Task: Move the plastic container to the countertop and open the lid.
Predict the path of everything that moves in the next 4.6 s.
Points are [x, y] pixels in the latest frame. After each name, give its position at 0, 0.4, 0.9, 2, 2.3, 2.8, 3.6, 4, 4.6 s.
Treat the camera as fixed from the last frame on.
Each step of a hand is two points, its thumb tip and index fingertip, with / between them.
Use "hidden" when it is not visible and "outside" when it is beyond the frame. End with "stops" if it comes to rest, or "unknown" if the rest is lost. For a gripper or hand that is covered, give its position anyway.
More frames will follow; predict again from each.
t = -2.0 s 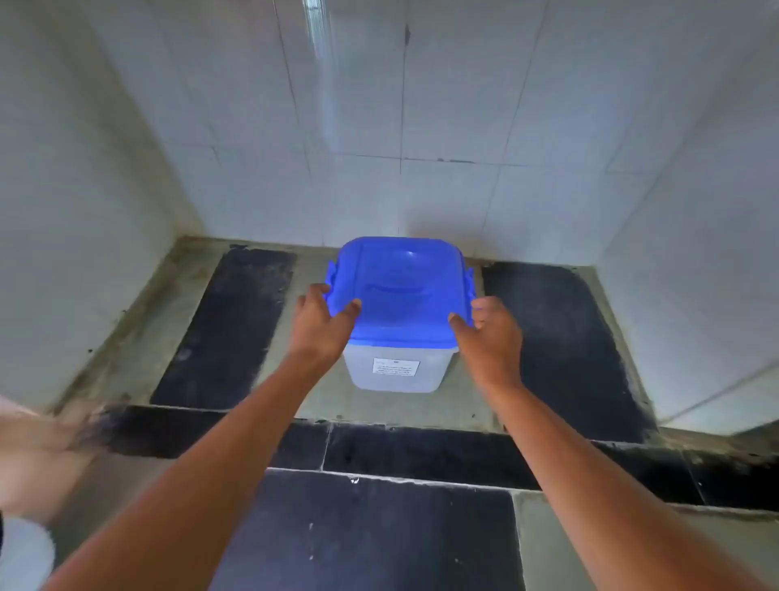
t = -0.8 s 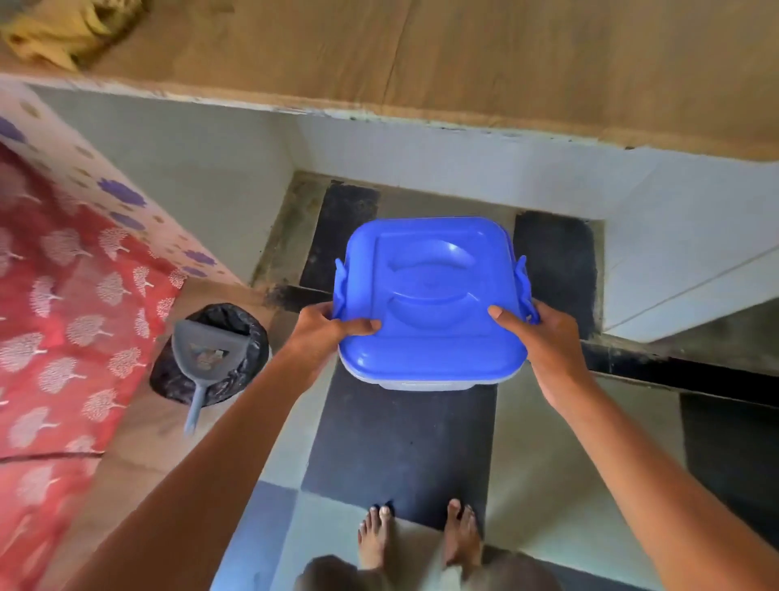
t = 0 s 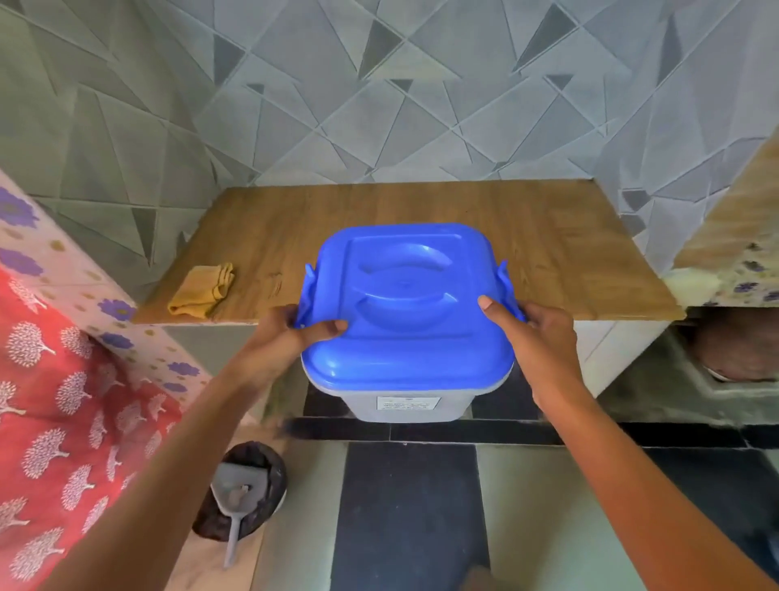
translucent plastic container: [408, 400] [411, 266] [420, 200] [422, 193] [423, 196] [424, 190] stops
blue plastic lid: [408, 305] [414, 199] [419, 155] [424, 154] [425, 155] [425, 151] [423, 149] [421, 152] [422, 127]
left hand: [346, 325]/[340, 318] [367, 207]/[365, 212] [385, 162]/[376, 166] [392, 130]/[376, 138] [392, 130]/[376, 136] [373, 124]/[376, 140] [372, 127]/[368, 126] [357, 144]/[362, 151] [361, 104]/[383, 115]
right hand: [487, 297]/[516, 335] [479, 193]/[502, 221] [465, 152]/[478, 170] [475, 126]/[472, 141] [481, 157]/[481, 160] [473, 126]/[463, 139] [472, 126]/[463, 137] [470, 128]/[464, 141] [472, 105]/[467, 100]

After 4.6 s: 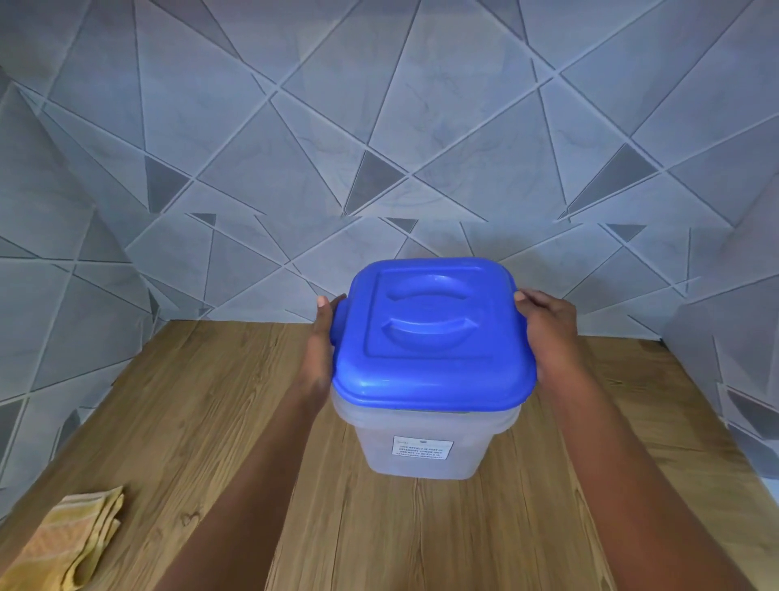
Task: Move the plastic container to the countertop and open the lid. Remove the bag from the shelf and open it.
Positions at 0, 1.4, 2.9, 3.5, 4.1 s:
translucent plastic container: [424, 436] [426, 390] hidden hidden hidden
blue plastic lid: [432, 331] [600, 435] hidden hidden hidden
left hand: [331, 298]/[368, 307] [368, 336]/[353, 308] outside outside outside
right hand: [513, 298]/[506, 291] [624, 534]/[607, 501] outside outside outside

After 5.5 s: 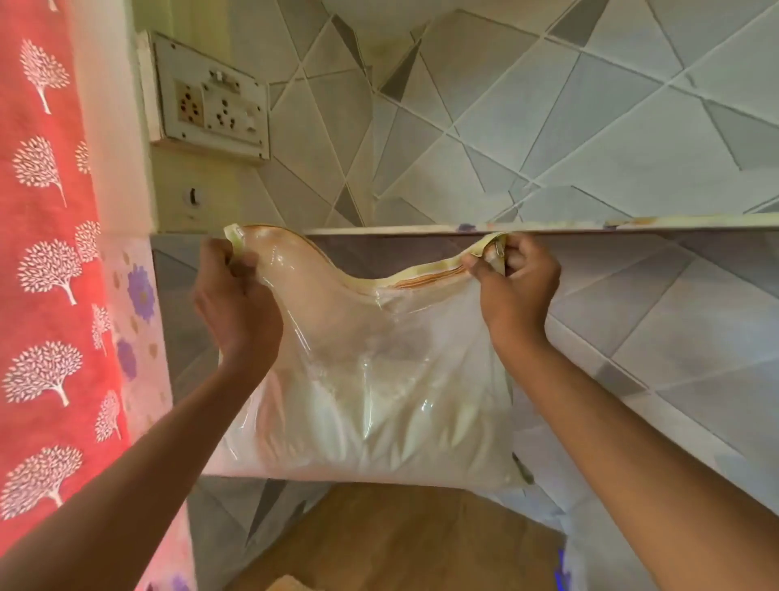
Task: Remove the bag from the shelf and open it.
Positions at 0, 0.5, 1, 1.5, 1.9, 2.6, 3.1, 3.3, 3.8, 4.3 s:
clear zip bag of powder: [371, 372] [412, 478] [445, 529] [461, 553] [465, 570] [466, 558] [466, 557] [466, 552] [457, 555] [459, 565]
left hand: [233, 276]/[241, 265] [330, 412]/[328, 422] [419, 532]/[392, 535] outside/[412, 573] [444, 486]/[450, 490] [522, 456]/[516, 461] [509, 451]/[510, 459] [510, 449]/[511, 458] [502, 477]/[470, 479] [473, 502]/[468, 509]
right hand: [462, 259]/[488, 244] [485, 379]/[505, 370] [485, 437]/[504, 431] [498, 464]/[517, 457] [515, 471]/[535, 464] [525, 479]/[528, 472] [534, 471]/[527, 468] [528, 477]/[516, 477] [498, 515]/[487, 519] [490, 521]/[480, 523]

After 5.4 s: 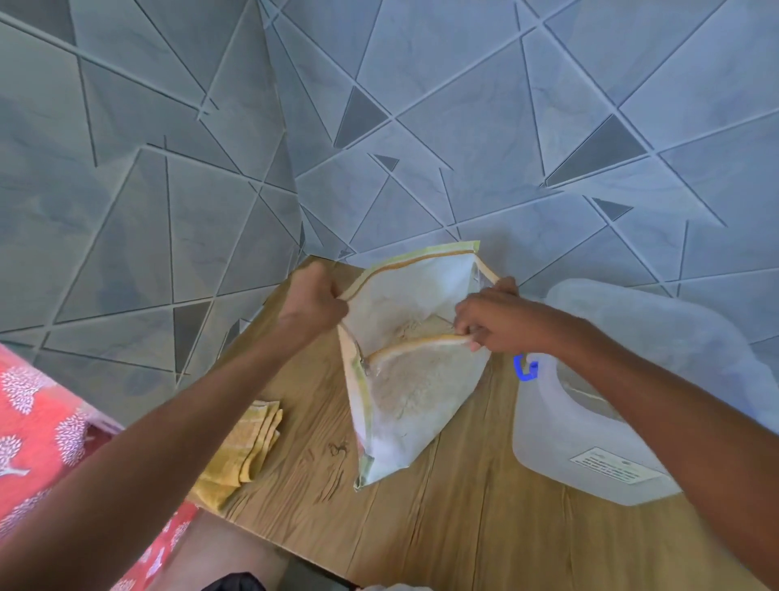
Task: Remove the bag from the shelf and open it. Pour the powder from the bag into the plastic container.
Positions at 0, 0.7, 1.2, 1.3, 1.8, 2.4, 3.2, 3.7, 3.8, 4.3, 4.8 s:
clear zip bag of powder: [411, 359] [423, 374] [423, 373] [423, 371] [423, 378] [407, 359] [362, 210] [434, 189] [451, 185] [532, 177] [553, 197]
left hand: [325, 311]/[330, 313] [385, 347]/[390, 340] [371, 396]/[369, 395] [365, 411]/[370, 407] [359, 402]/[366, 378] [358, 366]/[348, 351] [248, 269]/[258, 259] [261, 122]/[262, 134] [275, 116]/[277, 124] [349, 43]/[332, 68] [368, 44]/[367, 51]
right hand: [475, 343]/[474, 341] [438, 333]/[437, 338] [440, 327]/[436, 335] [438, 331]/[434, 336] [420, 354]/[418, 361] [399, 326]/[415, 327] [381, 128]/[405, 141] [477, 23]/[479, 57] [518, 21]/[523, 62] [648, 5]/[660, 69] [679, 81]/[721, 116]

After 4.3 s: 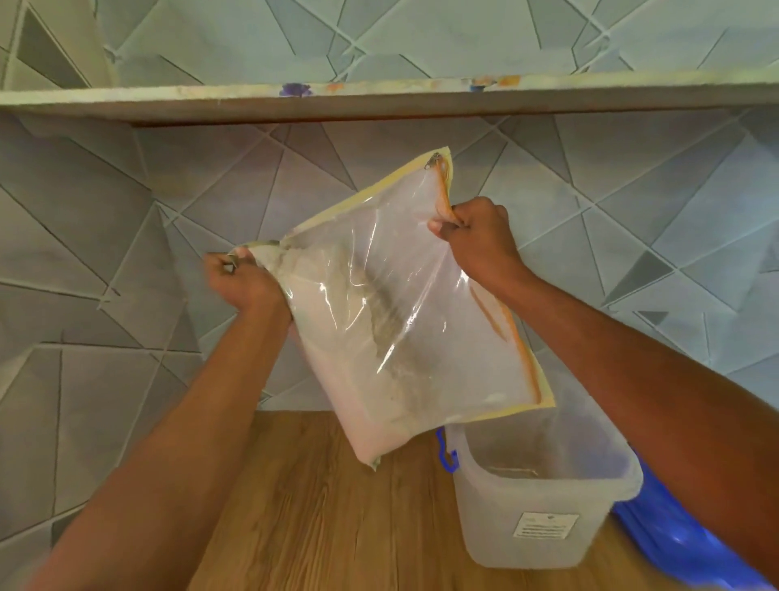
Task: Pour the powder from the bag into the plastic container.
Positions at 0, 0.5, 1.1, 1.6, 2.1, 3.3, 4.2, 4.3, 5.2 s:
clear zip bag of powder: [402, 311] [419, 321] [431, 317] [452, 310] [465, 309] [496, 297] stops
left hand: [252, 244]/[241, 262] [266, 243]/[267, 250] [292, 226]/[296, 234] [321, 204]/[328, 213] [343, 198]/[351, 205] [389, 190]/[404, 176] [403, 184]/[418, 157] [409, 180]/[430, 153] [413, 169]/[429, 158]
right hand: [430, 218]/[449, 245] [462, 248]/[488, 263] [484, 247]/[518, 259] [516, 251]/[526, 269] [535, 265]/[555, 279] [560, 289]/[570, 291] [564, 291]/[574, 293] [565, 299]/[575, 299] [561, 294]/[572, 295]

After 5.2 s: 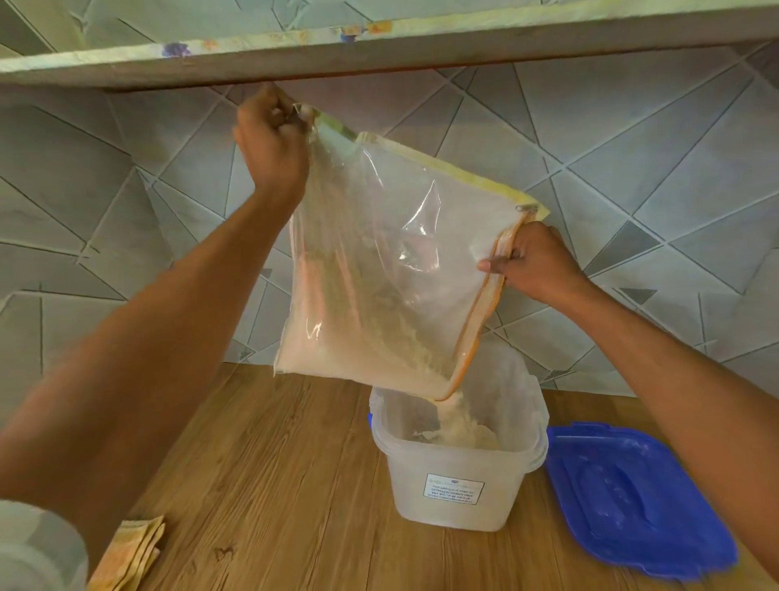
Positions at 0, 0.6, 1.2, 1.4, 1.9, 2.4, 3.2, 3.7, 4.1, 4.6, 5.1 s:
clear zip bag of powder: [396, 262] [401, 262] [405, 258] [401, 260] [396, 248] [406, 251] [405, 243] [397, 249] [392, 251] [402, 249] [393, 259]
left hand: [294, 129]/[294, 117] [309, 126]/[303, 123] [317, 122]/[313, 114] [319, 123]/[312, 122] [313, 110]/[307, 108] [329, 115]/[321, 114] [314, 108]/[308, 105] [316, 101]/[309, 98] [324, 105]/[320, 103] [321, 94]/[310, 92] [335, 103]/[332, 103]
right hand: [476, 263]/[492, 265] [481, 262]/[498, 267] [486, 257]/[499, 261] [477, 259]/[496, 261] [480, 253]/[504, 264] [475, 262]/[499, 266] [492, 249]/[508, 258] [477, 252]/[492, 257] [470, 257]/[488, 258] [494, 235]/[521, 230] [349, 154]/[389, 145]

